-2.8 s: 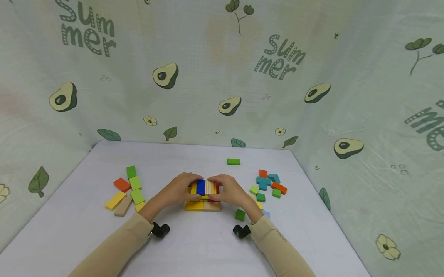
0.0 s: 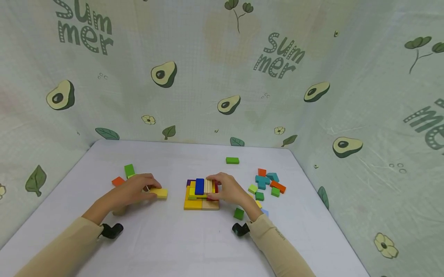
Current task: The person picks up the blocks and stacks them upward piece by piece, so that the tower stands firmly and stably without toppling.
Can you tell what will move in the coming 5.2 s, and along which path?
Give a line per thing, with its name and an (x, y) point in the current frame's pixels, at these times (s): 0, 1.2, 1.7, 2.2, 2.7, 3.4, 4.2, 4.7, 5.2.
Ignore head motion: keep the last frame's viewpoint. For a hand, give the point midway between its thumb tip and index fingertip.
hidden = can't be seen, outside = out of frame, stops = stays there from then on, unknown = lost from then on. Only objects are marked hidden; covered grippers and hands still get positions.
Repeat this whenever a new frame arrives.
pale yellow rectangular block: (159, 193) (202, 179) stops
orange rectangular block: (277, 187) (277, 187) (277, 187) (277, 187) (277, 187) (277, 187) (278, 185) (279, 185) (257, 182)
left hand: (157, 197) (202, 182) stops
right hand: (206, 189) (208, 186) (208, 188) (207, 188) (208, 188) (230, 183) (282, 186) (283, 188) (260, 185)

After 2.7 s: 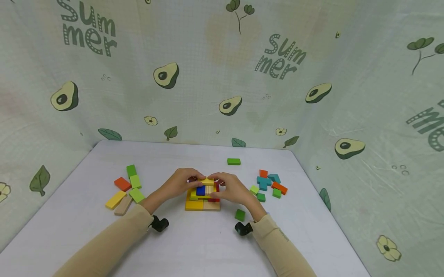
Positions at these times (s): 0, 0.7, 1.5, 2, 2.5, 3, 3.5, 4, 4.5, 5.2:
orange rectangular block: (280, 188) (280, 188) (279, 186) (280, 186) (258, 182) (221, 185) (211, 187) (209, 187) stops
right hand: (209, 189) (231, 184) (283, 188) (285, 189) (262, 186) (224, 190) (214, 192) (212, 192) stops

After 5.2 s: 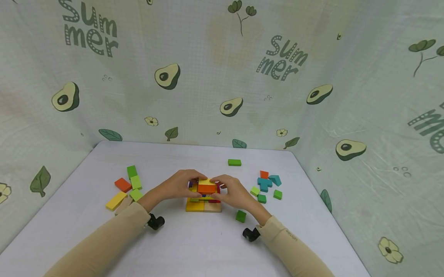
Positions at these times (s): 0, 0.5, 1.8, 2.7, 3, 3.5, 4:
light green rectangular block: (137, 195) (137, 195) (138, 196) (149, 193) (161, 184) (190, 177) (204, 178)
left hand: (204, 190) (205, 190) (142, 202) (147, 196) (159, 187) (188, 181) (203, 181)

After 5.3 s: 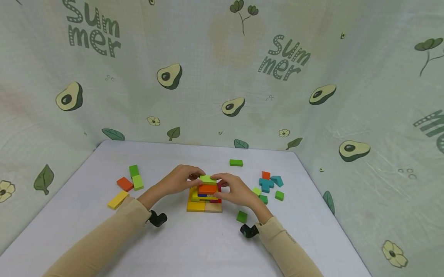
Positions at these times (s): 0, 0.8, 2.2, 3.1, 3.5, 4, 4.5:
plain wooden rectangular block: (124, 207) (124, 207) (132, 202) (138, 200) (147, 195) (186, 183) (203, 187)
left hand: (204, 182) (171, 180) (135, 198) (137, 203) (145, 197) (186, 187) (203, 190)

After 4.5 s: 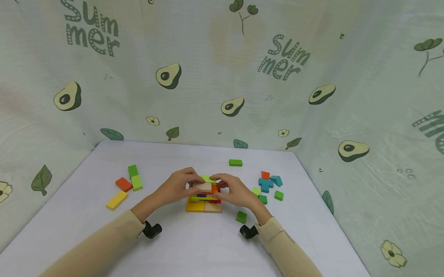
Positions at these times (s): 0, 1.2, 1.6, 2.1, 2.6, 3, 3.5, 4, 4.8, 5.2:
light green rectangular block: (137, 182) (137, 182) (137, 182) (137, 182) (137, 182) (137, 182) (138, 182) (145, 183) (157, 182) (178, 174)
left hand: (202, 190) (205, 189) (206, 189) (201, 186) (151, 181) (137, 189) (139, 187) (144, 186) (153, 184) (175, 177)

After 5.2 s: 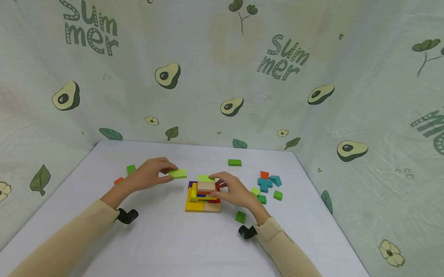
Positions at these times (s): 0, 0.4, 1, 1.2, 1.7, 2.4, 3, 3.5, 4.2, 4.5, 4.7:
light green rectangular block: (178, 174) (198, 176) (205, 176) stops
green rectangular block: (131, 169) (131, 169) (131, 169) (131, 169) (131, 169) (131, 169) (132, 171) (132, 172) (141, 175) (155, 171) (168, 172)
left hand: (174, 177) (196, 179) (202, 179) (201, 179) (203, 180) (203, 179) (150, 168) (135, 178) (138, 177) (150, 174) (164, 175)

